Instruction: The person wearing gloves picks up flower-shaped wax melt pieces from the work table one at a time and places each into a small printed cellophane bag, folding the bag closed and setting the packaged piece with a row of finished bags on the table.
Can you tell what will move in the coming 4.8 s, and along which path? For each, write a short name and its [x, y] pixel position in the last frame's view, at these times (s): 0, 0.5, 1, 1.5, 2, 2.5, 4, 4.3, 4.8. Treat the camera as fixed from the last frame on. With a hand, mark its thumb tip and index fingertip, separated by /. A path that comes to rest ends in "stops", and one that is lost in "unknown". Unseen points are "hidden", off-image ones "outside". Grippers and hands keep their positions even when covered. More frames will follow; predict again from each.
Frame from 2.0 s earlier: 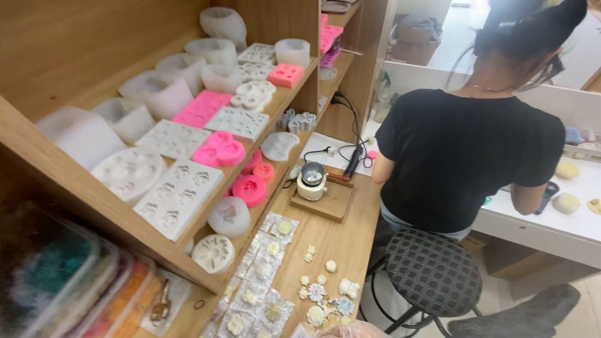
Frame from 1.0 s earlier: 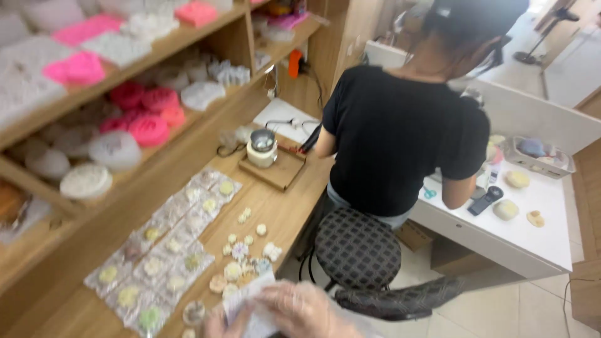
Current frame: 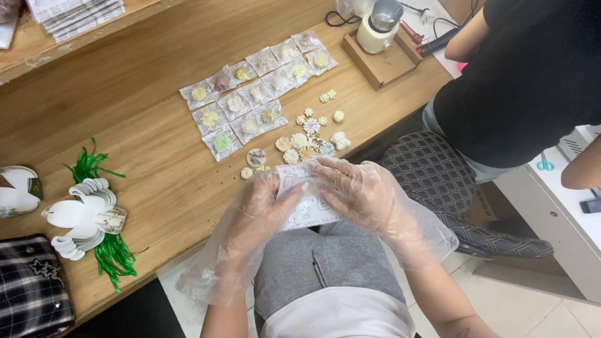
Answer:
small printed cellophane bag: [305, 197] [312, 205] [288, 173] [289, 172] [312, 154] [311, 160] [285, 152] [291, 157] [292, 154]
left hand: [304, 188]/[299, 189] [303, 201]/[293, 205] [287, 172]/[284, 158] [285, 167]/[293, 166] [273, 153]/[258, 136] [316, 175]/[299, 138] [293, 161]/[260, 131] [288, 168]/[255, 132] [290, 156]/[269, 125]
right hand: [320, 195]/[311, 170] [323, 186]/[320, 171] [326, 160]/[320, 152] [320, 175]/[315, 166] [328, 160]/[334, 168] [313, 167]/[319, 165] [297, 167]/[303, 159] [306, 165]/[308, 158] [303, 167]/[310, 161]

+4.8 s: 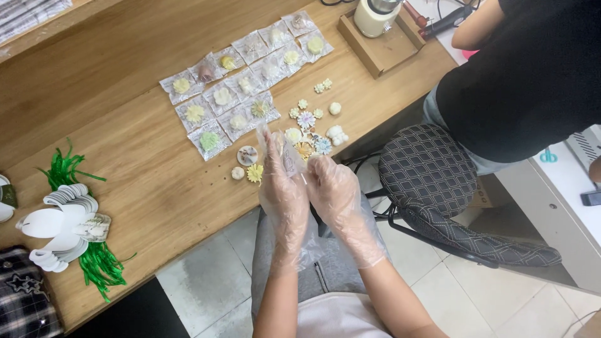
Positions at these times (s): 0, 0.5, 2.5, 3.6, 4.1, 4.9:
small printed cellophane bag: [293, 161] [288, 164] [379, 139] [379, 156] [418, 58] [318, 126]
left hand: [291, 162]/[267, 132] [283, 157]/[260, 128] [388, 161]/[381, 128] [266, 184]/[232, 167] [201, 191]/[164, 177] [235, 156]/[250, 150]
right hand: [306, 174]/[313, 168] [302, 174]/[308, 170] [387, 124]/[387, 124] [380, 151]/[380, 148] [450, 67]/[448, 66] [333, 134]/[337, 130]

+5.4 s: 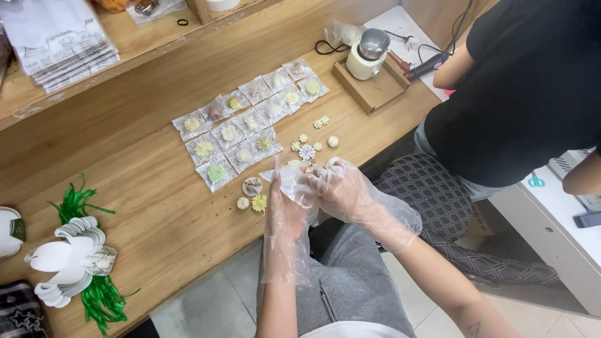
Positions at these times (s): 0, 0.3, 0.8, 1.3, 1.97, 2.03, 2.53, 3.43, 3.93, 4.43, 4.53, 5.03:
small printed cellophane bag: [292, 183] [291, 188] [292, 195] [289, 196] [285, 205] [284, 204] [241, 214] [202, 228] [216, 228] [217, 230] [217, 229] [218, 200]
left hand: [273, 173]/[284, 157] [269, 177]/[278, 160] [275, 182]/[285, 170] [269, 186]/[293, 178] [261, 192]/[281, 189] [260, 194]/[279, 191] [220, 207]/[246, 197] [176, 227]/[202, 208] [187, 231]/[214, 210] [191, 228]/[218, 209] [191, 226]/[218, 208] [186, 194]/[210, 182]
right hand: [306, 197]/[302, 175] [309, 192]/[304, 175] [299, 195]/[293, 179] [302, 196]/[297, 182] [298, 202]/[296, 187] [298, 202]/[298, 186] [321, 221]/[322, 216] [313, 211]/[312, 199] [289, 203]/[276, 192] [287, 196]/[280, 189] [285, 195]/[284, 191] [283, 201]/[285, 193]

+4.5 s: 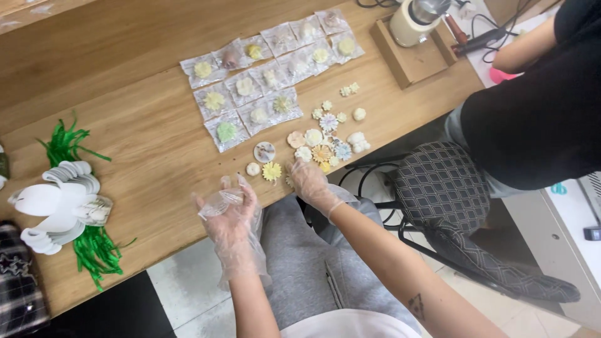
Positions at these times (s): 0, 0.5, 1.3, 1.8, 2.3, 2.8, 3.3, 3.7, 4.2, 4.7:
small printed cellophane bag: [221, 203] [226, 176] [276, 169] [281, 173] [286, 177] [280, 179] [272, 179] [283, 176] [285, 171] [290, 174]
cream daisy-shaped wax melt: [293, 178] [293, 178] [319, 221] [318, 215] [314, 213] [301, 212] [299, 210] [302, 200] [305, 197] [310, 194]
left hand: [192, 197]/[224, 180] [192, 165]/[220, 153] [230, 157]/[252, 119] [238, 169]/[255, 124] [242, 165]/[266, 122] [232, 173]/[258, 123] [219, 172]/[251, 131] [232, 168]/[259, 127] [238, 160]/[268, 122] [244, 161]/[271, 123]
right hand: [296, 175]/[295, 169] [294, 182]/[297, 173] [311, 240]/[315, 178] [306, 232]/[314, 179] [307, 235]/[312, 187] [303, 241]/[307, 195] [305, 238]/[305, 191] [306, 227]/[315, 179] [322, 215]/[316, 192] [320, 209]/[322, 192]

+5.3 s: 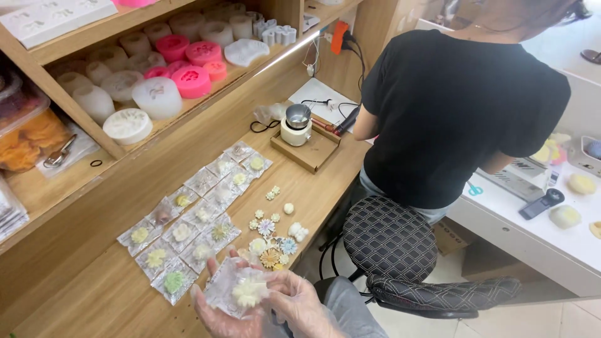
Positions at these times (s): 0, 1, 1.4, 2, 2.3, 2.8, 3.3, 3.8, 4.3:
small printed cellophane bag: [235, 287] [239, 289] [247, 289] [249, 291] [252, 290] [266, 274] [267, 267] [257, 265] [274, 285]
cream daisy-shaped wax melt: [249, 291] [245, 293] [251, 293] [252, 296] [255, 294] [268, 283] hidden hidden hidden
left hand: [192, 289]/[211, 257] [206, 290]/[222, 261] [217, 285]/[235, 260] [223, 285]/[243, 262] [225, 286]/[248, 261] [228, 281]/[251, 257] [234, 274]/[260, 245] [252, 272]/[241, 260] [256, 292]/[245, 270]
right hand: [263, 295]/[262, 282] [262, 309]/[264, 284] [267, 298]/[277, 264] [272, 296]/[266, 271] [272, 291]/[267, 270] [273, 274]/[275, 266] [286, 254]/[292, 265] [303, 238]/[305, 226] [282, 263]/[277, 259]

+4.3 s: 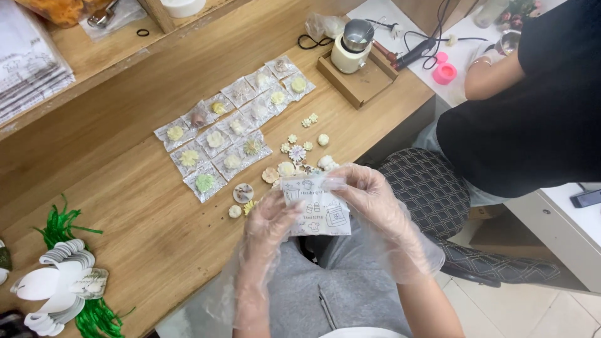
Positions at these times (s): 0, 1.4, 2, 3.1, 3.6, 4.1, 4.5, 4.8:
small printed cellophane bag: [316, 205] [312, 213] [308, 227] [312, 231] [313, 225] [313, 224] [301, 194] [292, 138]
cream daisy-shaped wax melt: hidden hidden hidden [316, 226] [315, 224] [312, 225] [300, 193] [292, 138]
left hand: [298, 207]/[288, 186] [297, 201]/[302, 196] [289, 210]/[296, 208] [292, 222]/[305, 205] [295, 231]/[308, 221] [292, 224]/[301, 218] [282, 211]/[274, 204] [269, 216]/[264, 214]
right hand: [332, 185]/[325, 181] [350, 196]/[350, 201] [324, 213]/[333, 213] [323, 207]/[323, 211] [320, 203]/[325, 208] [318, 207]/[313, 204] [306, 181]/[303, 184] [303, 130]/[304, 135]

